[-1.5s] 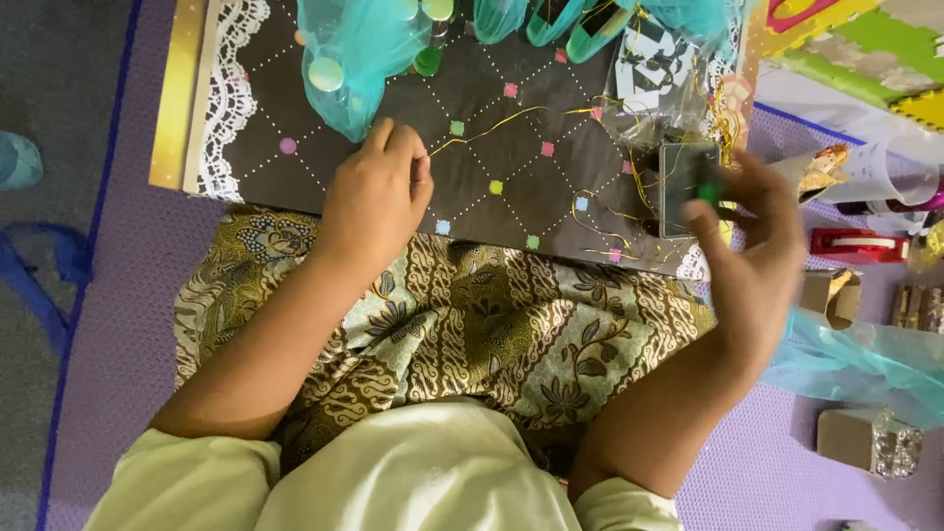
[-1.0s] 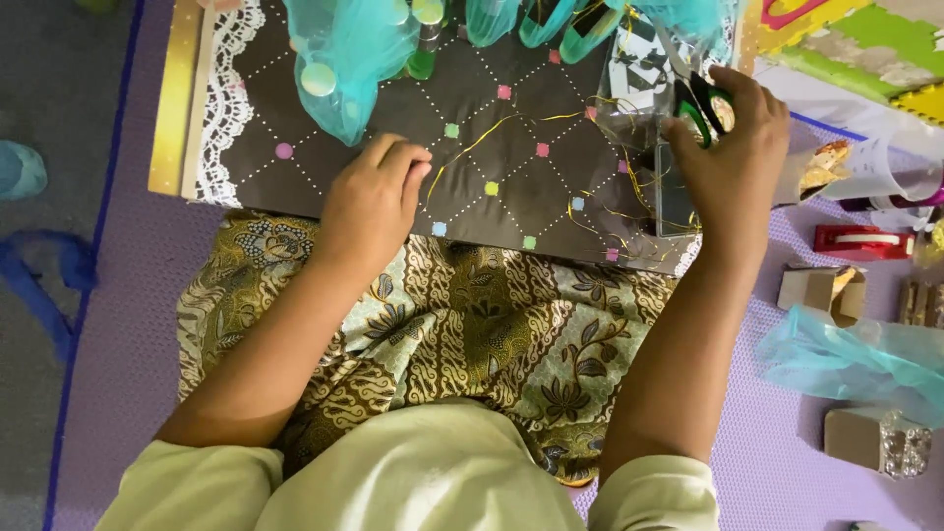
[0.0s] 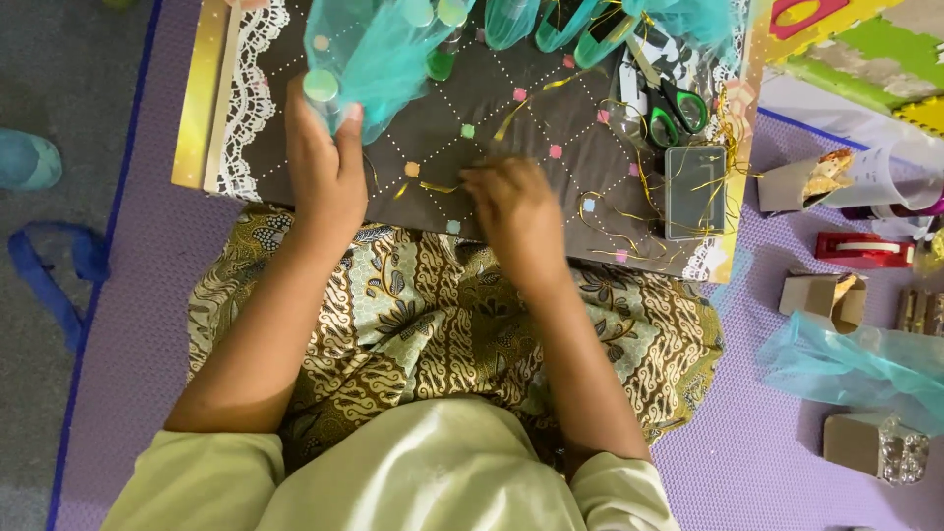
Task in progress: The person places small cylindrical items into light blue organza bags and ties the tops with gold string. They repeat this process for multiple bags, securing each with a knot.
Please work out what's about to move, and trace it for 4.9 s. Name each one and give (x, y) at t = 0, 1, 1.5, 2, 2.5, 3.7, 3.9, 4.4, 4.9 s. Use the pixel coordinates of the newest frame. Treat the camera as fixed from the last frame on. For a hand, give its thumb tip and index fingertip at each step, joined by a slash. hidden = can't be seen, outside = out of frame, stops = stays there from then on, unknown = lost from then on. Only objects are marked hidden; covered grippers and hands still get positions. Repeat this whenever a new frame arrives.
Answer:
teal organza wrap with small green bottle: (358, 71) (530, 140) (524, 147) (537, 159) (539, 165) (551, 172) (557, 168) (566, 157) (509, 145)
gold string tie: (494, 145) hidden hidden hidden hidden (492, 120) (492, 120) (492, 120) hidden
left hand: (349, 105)/(333, 74) (495, 150)/(506, 136) (468, 145)/(488, 161) (516, 207)/(538, 154) (532, 180)/(544, 143) (512, 189)/(535, 132) (520, 197)/(550, 158) (549, 205)/(581, 170) (517, 158)/(557, 150)
right hand: (470, 186)/(468, 175) (537, 171)/(527, 161) (512, 180)/(530, 155) (533, 179)/(537, 173) (527, 200)/(522, 183) (518, 211)/(541, 180) (538, 200)/(559, 177) (583, 171)/(631, 118) (521, 206)/(541, 191)

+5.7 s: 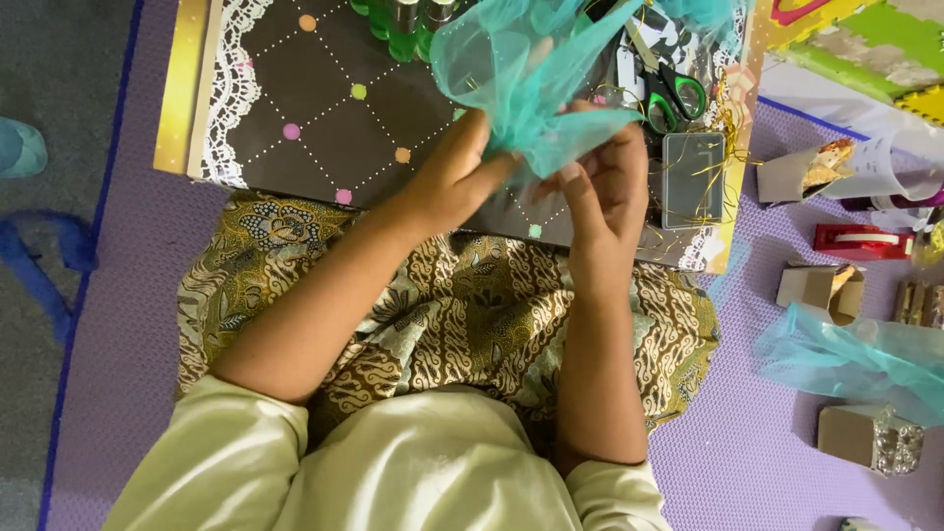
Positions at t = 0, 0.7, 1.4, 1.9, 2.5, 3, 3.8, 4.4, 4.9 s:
teal organza wrap with small green bottle: (522, 118) (503, 114) (500, 129) (497, 134) (500, 136) (505, 132) (499, 132) (508, 136) (520, 123)
left hand: (511, 154)/(531, 117) (505, 171)/(514, 147) (498, 171)/(517, 115) (492, 173)/(513, 136) (485, 154)/(507, 134) (492, 152)/(499, 136) (512, 153)/(539, 141) (502, 154)/(515, 139) (496, 175)/(518, 126)
right hand: (569, 163)/(581, 117) (500, 136)/(527, 133) (507, 155)/(522, 142) (517, 159)/(518, 130) (555, 167)/(563, 170) (574, 147)/(562, 147) (579, 147)/(595, 146) (532, 229)/(537, 193) (507, 133)/(526, 130)

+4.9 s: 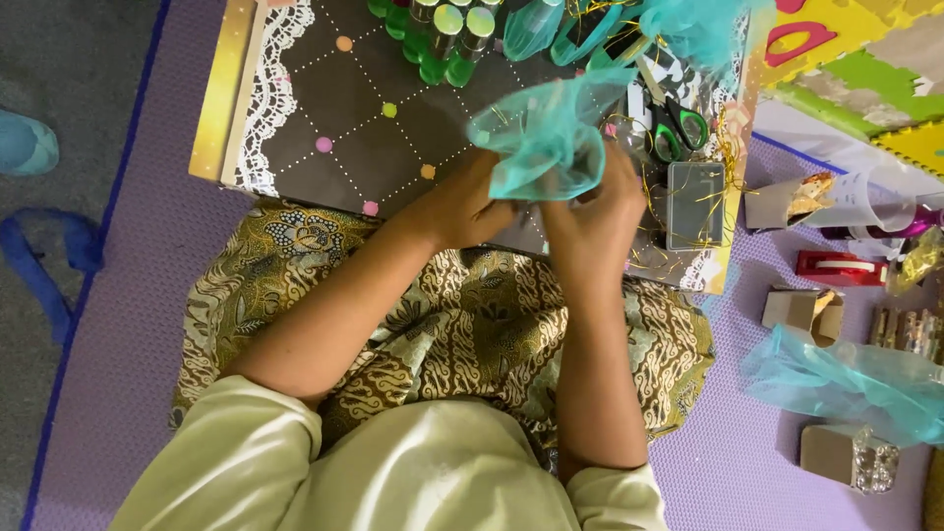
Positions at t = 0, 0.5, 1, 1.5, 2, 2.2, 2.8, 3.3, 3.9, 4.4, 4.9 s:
teal organza wrap with small green bottle: (546, 148) (560, 147) (493, 113) (529, 136) (576, 185) (599, 177) (553, 143) (546, 129) (621, 195) (605, 226) (595, 212)
left hand: (516, 194)/(540, 149) (545, 193)/(570, 168) (512, 136)/(532, 108) (528, 159)/(559, 174) (554, 200)/(571, 185) (576, 218)/(590, 200) (539, 168)/(554, 171) (545, 149)/(568, 172) (602, 219)/(619, 213) (581, 249)/(600, 248) (570, 230)/(572, 251)
right hand: (538, 157)/(555, 155) (580, 169)/(578, 163) (506, 202)/(557, 145) (508, 207)/(553, 162) (552, 203)/(591, 190) (601, 179)/(607, 178) (635, 173)/(642, 159) (507, 208)/(535, 205) (617, 182)/(607, 184) (638, 204)/(612, 221) (647, 179)/(631, 190)

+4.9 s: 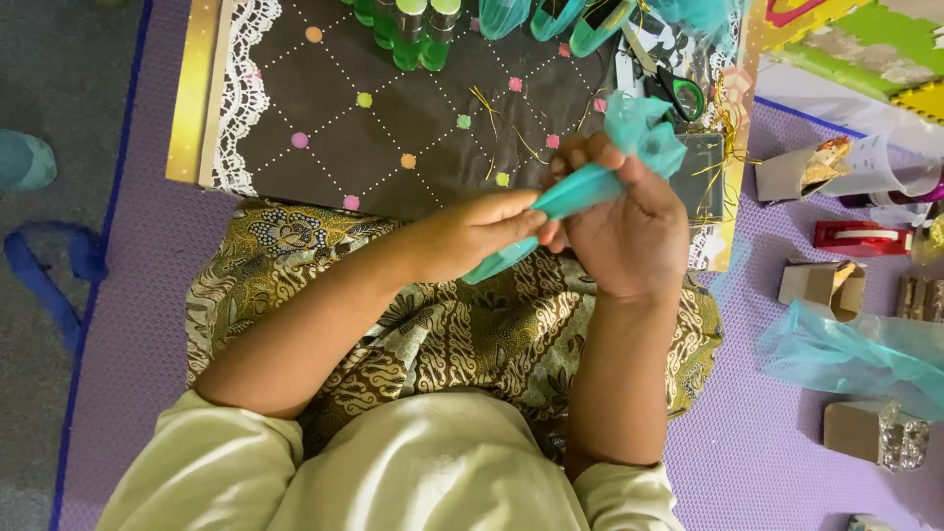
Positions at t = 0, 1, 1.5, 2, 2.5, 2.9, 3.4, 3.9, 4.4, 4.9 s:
teal organza wrap with small green bottle: (575, 192) (467, 58) (551, 23) (563, 20) (540, 34) (545, 35) (540, 41) (546, 109) (555, 126) (577, 159)
gold string tie: (490, 115) (490, 115) (511, 121) (531, 127) (551, 132) (586, 121) (595, 123) (605, 148) hidden hidden
left hand: (550, 212)/(555, 234) (447, 81)/(465, 60) (529, 28)/(544, 48) (546, 31)/(563, 49) (525, 51)/(547, 48) (529, 61)/(550, 76) (527, 58)/(542, 76) (541, 127)/(556, 149) (546, 143)/(556, 161) (546, 179)/(556, 178)
right hand: (629, 152)/(610, 165) (518, 149)/(528, 115) (521, 151)/(521, 147) (521, 149)/(522, 148) (539, 151)/(538, 152) (585, 152)/(587, 150) (588, 153)/(588, 147) (599, 155)/(595, 149) (583, 144)/(586, 135) (578, 188)/(577, 180)

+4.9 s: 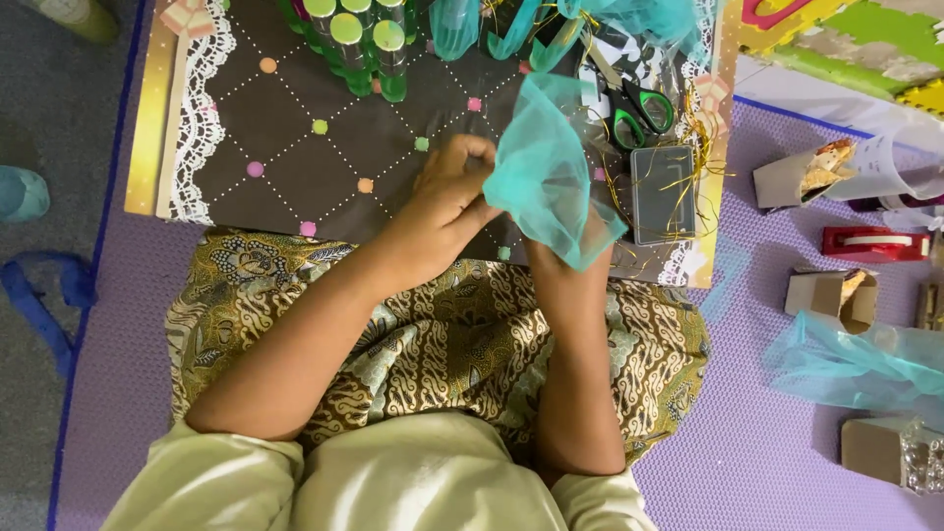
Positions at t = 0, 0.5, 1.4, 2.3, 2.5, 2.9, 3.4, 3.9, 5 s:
teal organza wrap with small green bottle: (531, 180) (503, 174) (496, 137) (520, 197) (497, 164) (507, 167) (517, 167) (521, 161) (482, 111)
left hand: (501, 202)/(511, 200) (494, 196)/(518, 189) (496, 135)/(512, 149) (504, 213)/(520, 218) (502, 196)/(521, 192) (503, 186)/(525, 171) (504, 185)/(521, 156) (502, 171)/(506, 161) (480, 111)/(434, 144)
right hand: (536, 209)/(534, 201) (576, 210)/(557, 203) (499, 224)/(473, 220) (554, 205)/(551, 196) (525, 213)/(544, 189) (510, 215)/(541, 190) (507, 209)/(541, 183) (505, 200)/(539, 183) (481, 166)/(501, 164)

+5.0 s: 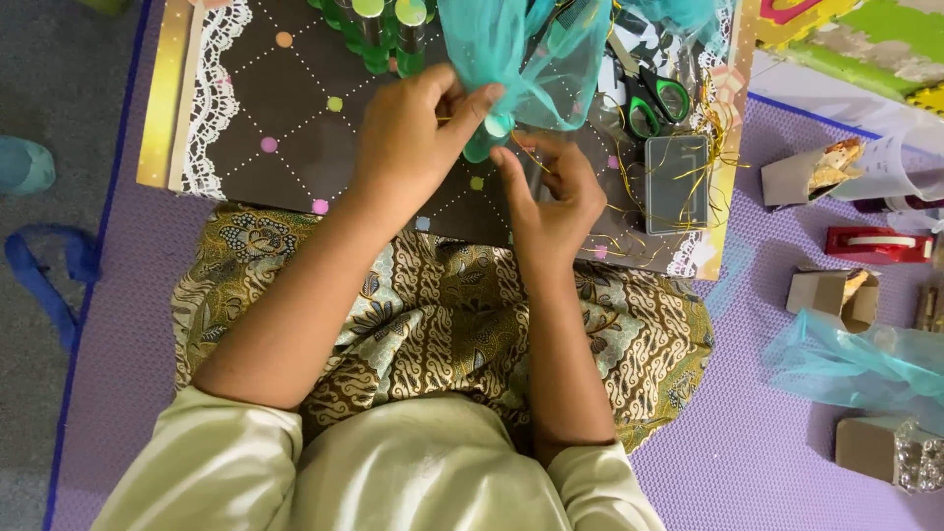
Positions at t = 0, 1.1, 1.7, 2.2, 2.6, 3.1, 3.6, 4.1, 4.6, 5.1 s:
teal organza wrap with small green bottle: (501, 91) (505, 86) (497, 107) (494, 109) (505, 111) (503, 104) (507, 98) (510, 71) (521, 76) (507, 66)
left hand: (501, 90)/(452, 124) (496, 113)/(471, 124) (531, 172)/(460, 125) (501, 145)/(475, 100) (497, 145)/(480, 106) (500, 123)/(485, 77) (498, 132)/(488, 94) (506, 128)/(485, 109) (512, 130)/(489, 100) (511, 119)/(486, 70)
right hand: (499, 147)/(518, 146) (524, 159)/(534, 196) (528, 165)/(521, 154) (501, 164)/(537, 138) (502, 156)/(522, 146) (517, 153)/(524, 147) (539, 187)/(519, 161) (521, 127)/(524, 62) (559, 150)/(611, 95) (546, 152)/(509, 125)

